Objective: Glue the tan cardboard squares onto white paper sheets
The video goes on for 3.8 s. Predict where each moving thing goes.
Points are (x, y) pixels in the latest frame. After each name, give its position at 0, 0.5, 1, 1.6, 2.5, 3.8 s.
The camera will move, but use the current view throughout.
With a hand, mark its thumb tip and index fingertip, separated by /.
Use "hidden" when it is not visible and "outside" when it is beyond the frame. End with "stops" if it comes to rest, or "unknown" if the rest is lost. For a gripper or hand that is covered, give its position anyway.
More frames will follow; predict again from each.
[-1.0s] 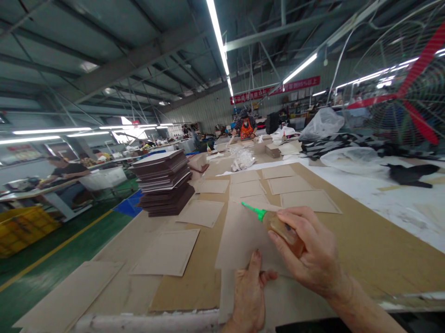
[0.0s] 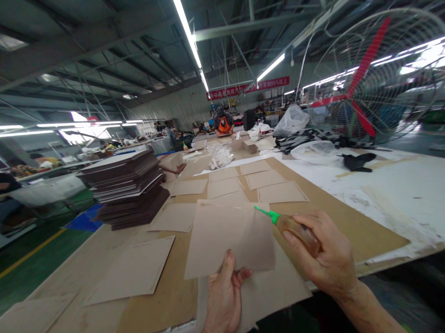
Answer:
glue bottle with green nozzle: (296, 232) (276, 237) (308, 240) (243, 250) (240, 283) (327, 251)
tan cardboard square: (231, 238) (228, 238) (236, 239) (238, 236) (250, 239) (238, 241)
left hand: (235, 251)/(231, 248) (234, 250)/(230, 245) (234, 250)/(229, 246) (237, 253)/(245, 250) (241, 260)/(244, 266) (237, 252)/(232, 251)
right hand: (291, 234)/(293, 221) (273, 241)/(277, 225) (301, 241)/(304, 227) (241, 252)/(234, 240) (243, 281)/(228, 268) (327, 260)/(323, 243)

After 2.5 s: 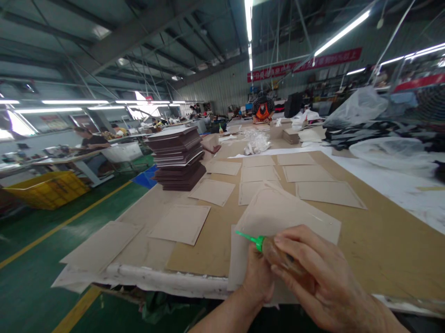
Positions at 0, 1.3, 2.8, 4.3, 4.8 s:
glue bottle with green nozzle: (285, 261) (405, 266) (409, 287) hidden hidden
tan cardboard square: (289, 227) (268, 225) (266, 225) (374, 233) (374, 233)
tan cardboard square: (278, 273) (278, 273) (278, 273) (286, 258) (288, 263)
left hand: (282, 242)/(281, 249) (275, 234)/(267, 232) (280, 231)/(269, 228) (271, 299)/(262, 319) (250, 297)/(246, 310)
right hand: (286, 261)/(275, 244) (401, 276)/(401, 255) (406, 293)/(404, 273) unknown

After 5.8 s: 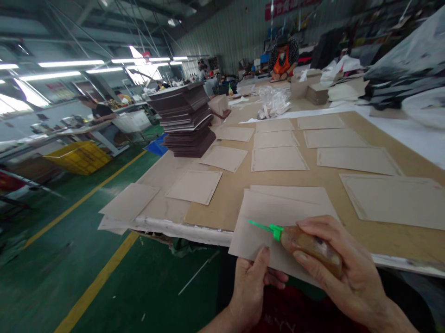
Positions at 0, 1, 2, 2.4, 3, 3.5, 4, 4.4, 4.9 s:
glue bottle with green nozzle: (308, 249) (280, 261) (286, 233) (305, 214) (375, 232) (398, 235) outside outside outside
tan cardboard square: (278, 236) (283, 231) (284, 240) (289, 241) (286, 239) (286, 237) stops
left hand: (267, 247)/(275, 252) (272, 253)/(275, 264) (269, 245)/(275, 256) (269, 245)/(276, 258) (274, 246)/(274, 256) (277, 248)/(273, 252) (278, 249)/(270, 250) stops
right hand: (304, 249)/(302, 233) (280, 260)/(269, 251) (285, 230)/(279, 222) (299, 213)/(297, 207) (361, 231)/(359, 220) (380, 233)/(380, 223) (430, 284)/(420, 262) outside outside

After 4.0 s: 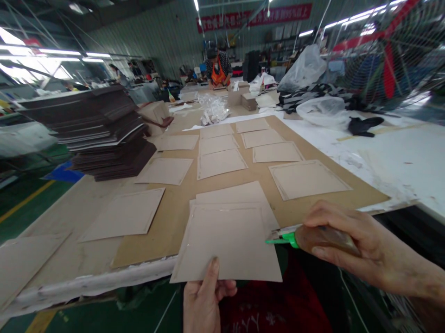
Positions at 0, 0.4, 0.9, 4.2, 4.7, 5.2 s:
glue bottle with green nozzle: (323, 241) (340, 262) (352, 278) (339, 244) (327, 234) (313, 222)
tan cardboard square: (227, 242) (226, 243) (226, 240) (310, 137) stops
tan cardboard square: (231, 194) (231, 194) (231, 194) (238, 211) (226, 202) (244, 239)
left hand: (222, 259)/(220, 260) (222, 259)/(218, 258) (223, 257)/(220, 258) (229, 223)/(228, 187) (217, 187)/(206, 178) (218, 235)/(223, 230)
right hand: (314, 243)/(307, 229) (335, 268)/(325, 249) (341, 275)/(332, 256) (339, 243)/(329, 224) unknown

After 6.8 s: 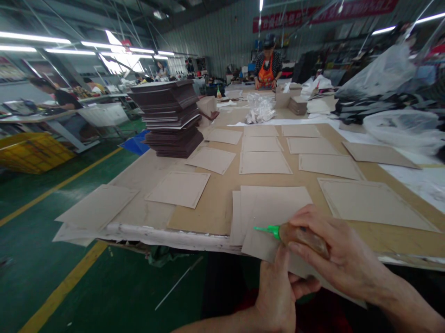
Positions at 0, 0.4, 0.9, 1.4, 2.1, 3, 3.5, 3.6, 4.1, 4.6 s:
glue bottle with green nozzle: (301, 240) (302, 261) (295, 209) (315, 210) (335, 209) (378, 223) (423, 245) (432, 260) outside outside
tan cardboard square: (299, 259) (292, 236) (298, 248) (295, 244) (292, 242) (290, 241) (281, 242) (281, 241) (284, 238) (286, 237)
left hand: (285, 241)/(297, 244) (287, 243)/(301, 247) (285, 243)/(284, 243) (287, 245)/(281, 241) (289, 246)/(279, 238) (290, 248)/(278, 235) (282, 249)/(273, 237) (282, 249)/(275, 238) (286, 251)/(282, 243) (286, 250)/(280, 237)
right hand: (297, 247)/(291, 238) (296, 259)/(290, 255) (289, 211)/(290, 204) (310, 211)/(308, 205) (324, 211)/(327, 205) (360, 223)/(364, 214) (404, 243)/(403, 232) (415, 264)/(412, 249) outside/(441, 303) outside

